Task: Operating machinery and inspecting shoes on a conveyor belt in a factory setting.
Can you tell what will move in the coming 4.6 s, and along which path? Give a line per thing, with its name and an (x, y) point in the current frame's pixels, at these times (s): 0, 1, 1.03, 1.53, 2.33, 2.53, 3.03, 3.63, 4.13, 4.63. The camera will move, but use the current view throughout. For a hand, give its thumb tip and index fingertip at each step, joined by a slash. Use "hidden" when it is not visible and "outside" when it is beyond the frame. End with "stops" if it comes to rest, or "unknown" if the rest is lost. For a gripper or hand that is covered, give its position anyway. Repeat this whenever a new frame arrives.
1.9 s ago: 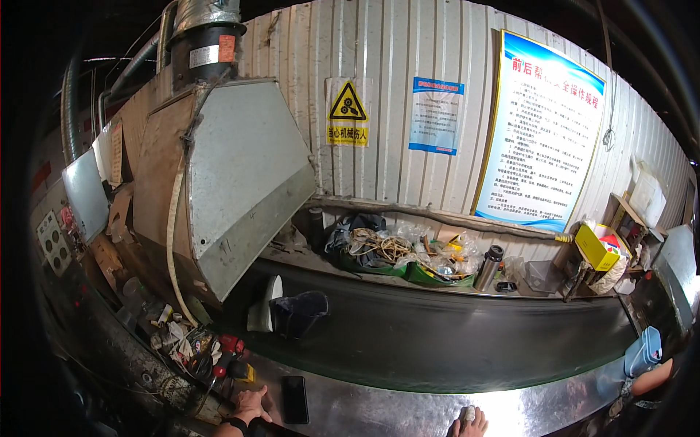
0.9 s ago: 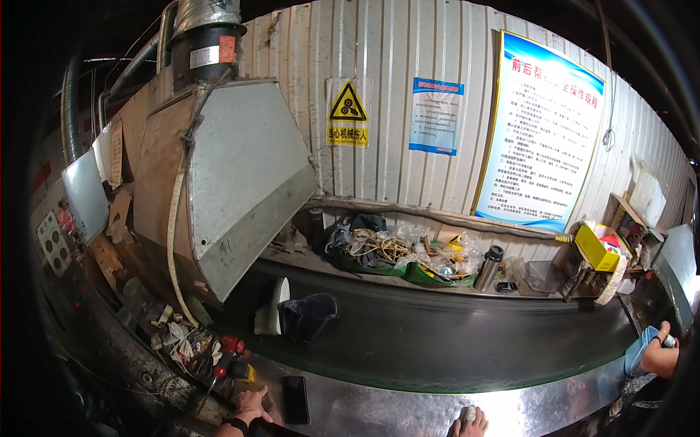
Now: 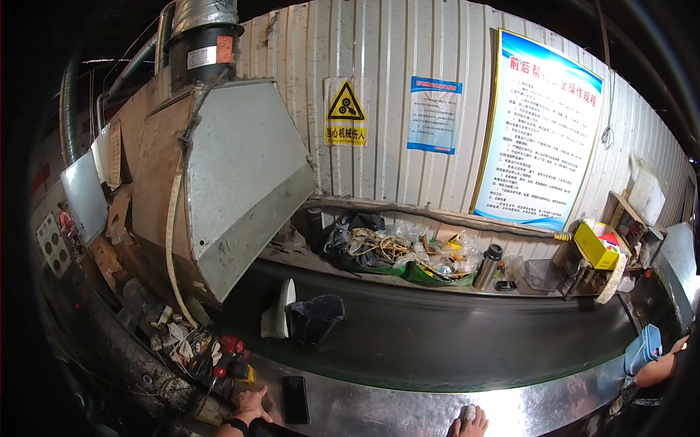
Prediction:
left hand: (273, 423)/(265, 389) (272, 423)/(264, 389) (272, 423)/(264, 389) (272, 423)/(263, 389) (266, 420)/(261, 386) (265, 398)/(251, 388) outside unknown

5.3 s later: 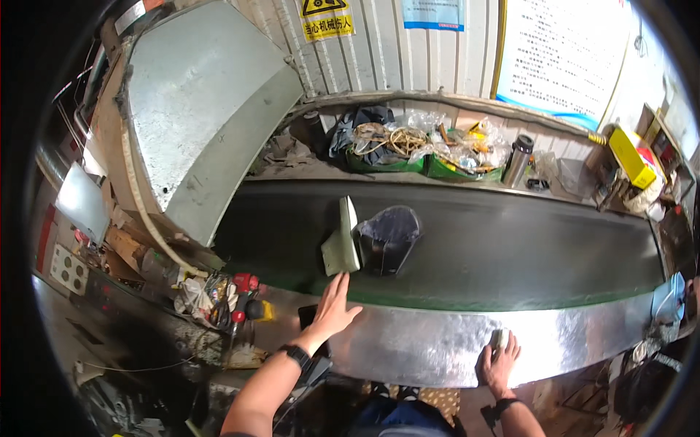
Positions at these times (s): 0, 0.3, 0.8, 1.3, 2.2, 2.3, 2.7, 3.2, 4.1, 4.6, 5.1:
black leather shoe upper: (388, 239) (390, 234) (464, 343) (476, 341) (414, 359) (414, 357) (415, 358) (423, 371) outside hidden outside
pale green shoe last: (342, 240) (342, 240) (346, 237) (412, 339) (405, 305) (405, 305) (416, 353) (427, 411) outside outside outside
left hand: (359, 306)/(350, 275) (412, 277)/(412, 253) (358, 270)/(330, 244) (407, 385)/(424, 383) (403, 317)/(405, 321) (405, 313)/(405, 317) (393, 300)/(388, 305) (422, 337)/(395, 324) (226, 398)/(220, 393) outside outside
right hand: (488, 350)/(502, 336) (465, 357)/(477, 343) (483, 377)/(482, 374) (505, 368)/(502, 361) (419, 424)/(417, 412) (415, 423)/(414, 411) (403, 404)/(452, 369) (426, 430)/(440, 390) (289, 426)/(288, 407) outside outside

